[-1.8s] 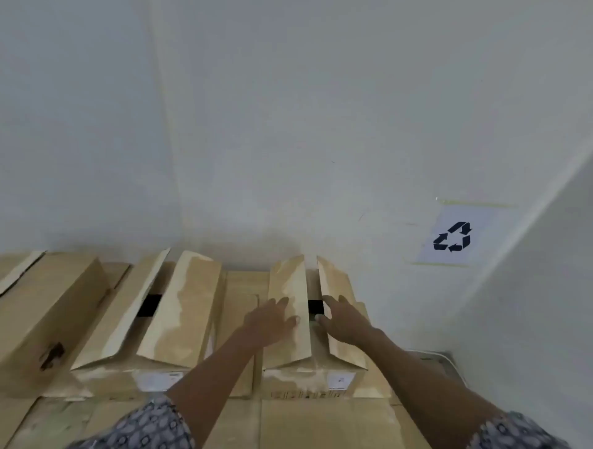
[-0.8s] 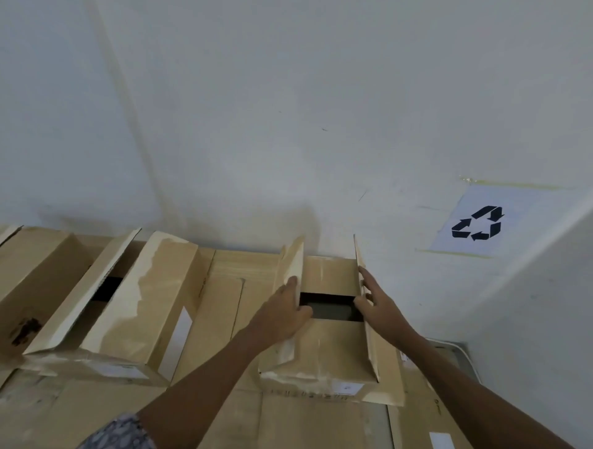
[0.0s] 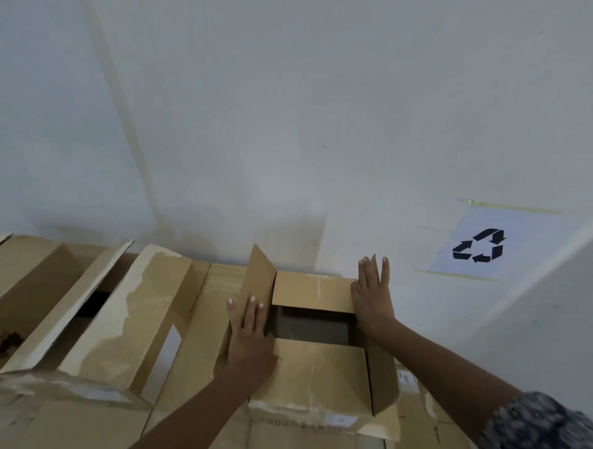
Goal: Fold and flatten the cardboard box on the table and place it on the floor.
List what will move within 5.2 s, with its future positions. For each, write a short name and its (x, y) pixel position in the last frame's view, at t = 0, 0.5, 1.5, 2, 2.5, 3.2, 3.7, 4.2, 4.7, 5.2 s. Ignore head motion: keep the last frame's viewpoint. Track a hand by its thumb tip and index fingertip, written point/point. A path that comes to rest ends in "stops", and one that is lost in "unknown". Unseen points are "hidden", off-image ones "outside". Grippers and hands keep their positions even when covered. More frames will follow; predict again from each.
brown cardboard box with small square white label: (313, 347) (316, 347) (316, 371) (311, 362) (271, 321) (300, 367) (300, 370) (305, 353) (304, 351) (300, 366)
left hand: (278, 352)/(267, 328) (275, 337)/(260, 340) (315, 338)/(286, 285) (290, 289)/(296, 278) (301, 243)/(295, 221) (292, 369)/(298, 346) (297, 375)/(296, 328) (300, 355)/(302, 303) (300, 354)/(301, 302) (302, 348)/(298, 306)
right hand: (363, 315)/(363, 281) (358, 279)/(358, 279) (292, 294)/(301, 306) (299, 289)/(297, 287) (323, 220)/(325, 232) (347, 358)/(366, 333) (321, 351)/(331, 340) (307, 299)/(316, 283) (292, 289)/(301, 276) (307, 343)/(316, 328)

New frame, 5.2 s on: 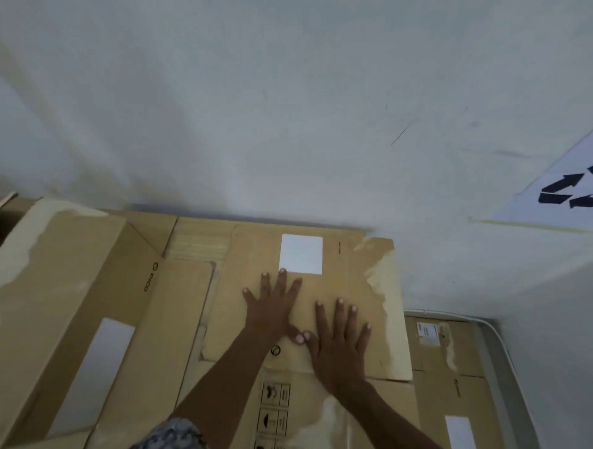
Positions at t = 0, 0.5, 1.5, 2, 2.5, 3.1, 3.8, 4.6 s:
brown cardboard box with small square white label: (301, 361) (305, 367) (302, 387) (304, 390) (305, 400) (328, 433) outside (493, 411)
left hand: (304, 337)/(297, 277) (301, 398)/(296, 350) outside outside outside outside outside outside/(497, 437)
right hand: (310, 330)/(323, 306) (304, 414)/(320, 377) outside outside outside outside outside outside/(531, 443)

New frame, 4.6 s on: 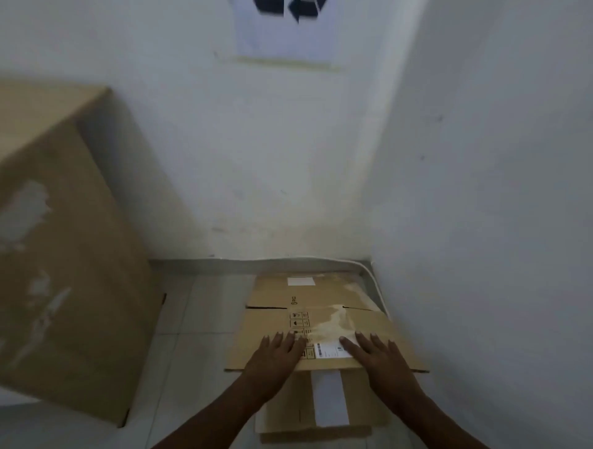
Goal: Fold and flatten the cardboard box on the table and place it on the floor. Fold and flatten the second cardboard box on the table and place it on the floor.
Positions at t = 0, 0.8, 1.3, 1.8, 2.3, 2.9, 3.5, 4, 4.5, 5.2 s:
brown cardboard box with small square white label: (317, 315) (315, 347) (303, 337) stops
left hand: (283, 361)/(303, 331) (296, 430)/(303, 392) (284, 388)/(289, 358) (217, 246)/(229, 208) unknown
right hand: (362, 365)/(344, 332) (348, 425)/(331, 389) (331, 379)/(325, 351) (314, 238)/(299, 206) outside unknown

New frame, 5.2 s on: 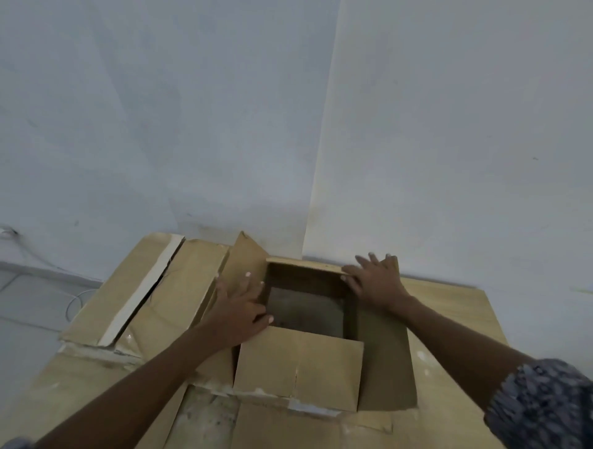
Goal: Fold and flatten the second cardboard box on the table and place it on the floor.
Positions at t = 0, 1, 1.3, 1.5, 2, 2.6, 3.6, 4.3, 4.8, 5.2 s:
brown cardboard box with long white label: (306, 338) (307, 332) (305, 338) (309, 333) (309, 338) (337, 364) (387, 352) (390, 351) (366, 341) (355, 323)
left hand: (276, 317)/(259, 319) (274, 318)/(270, 301) (301, 330)/(287, 311) (292, 320)/(270, 323) (281, 367)/(263, 344) (344, 330)/(313, 272) (386, 346)/(382, 323) (421, 302)/(422, 303) (382, 274)/(385, 282) (370, 238)/(367, 254)
right hand: (345, 276)/(346, 269) (353, 265)/(353, 268) (353, 264)/(353, 265) (354, 264)/(354, 265) (349, 270)/(348, 279) (333, 286)/(326, 296) (451, 304)/(443, 304) (450, 285)/(447, 290) (412, 278)/(390, 289) (393, 270)/(359, 294)

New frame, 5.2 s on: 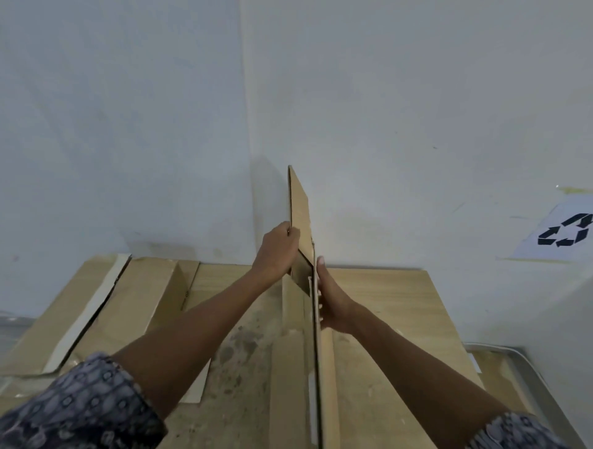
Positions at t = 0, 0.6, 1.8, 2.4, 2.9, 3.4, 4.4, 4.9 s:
brown cardboard box with long white label: (306, 315) (329, 334) (341, 346) (337, 327) (341, 328) (343, 350) (348, 362) (349, 365)
left hand: (294, 229)/(292, 243) (373, 263)/(367, 269) (332, 345)/(331, 315) (335, 307)/(330, 270) (336, 307)/(331, 269) (333, 324)/(320, 309) outside/(330, 422) outside/(336, 419)
right hand: (318, 256)/(299, 284) (379, 256)/(342, 270) (333, 317)/(343, 292) (330, 304)/(340, 267) (332, 304)/(342, 271) (338, 323)/(348, 300) (345, 425)/(355, 387) outside/(375, 416)

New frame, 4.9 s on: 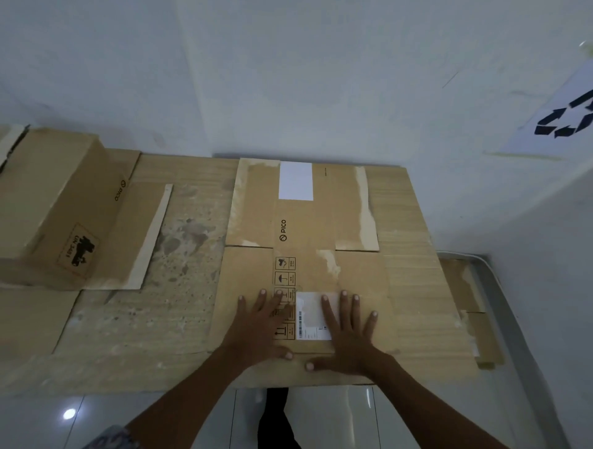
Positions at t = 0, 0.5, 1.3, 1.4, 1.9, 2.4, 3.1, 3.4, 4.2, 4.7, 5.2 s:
brown cardboard box with long white label: (304, 252) (305, 252) (304, 244) (304, 239) (334, 254) (569, 263) outside outside (527, 314) (476, 324) (463, 319)
left hand: (291, 358)/(288, 303) (273, 353)/(289, 307) (259, 326)/(281, 285) (259, 307)/(283, 272) (282, 309)/(306, 273) (531, 283)/(528, 259) outside outside (505, 345)/(510, 330) (460, 351)/(466, 336) (453, 357)/(455, 339)
right hand: (304, 368)/(328, 299) (310, 358)/(325, 301) (325, 336)/(329, 280) (334, 325)/(333, 273) (400, 311)/(372, 277) outside outside outside (575, 353)/(556, 332) (505, 352)/(494, 343) (484, 358)/(478, 341)

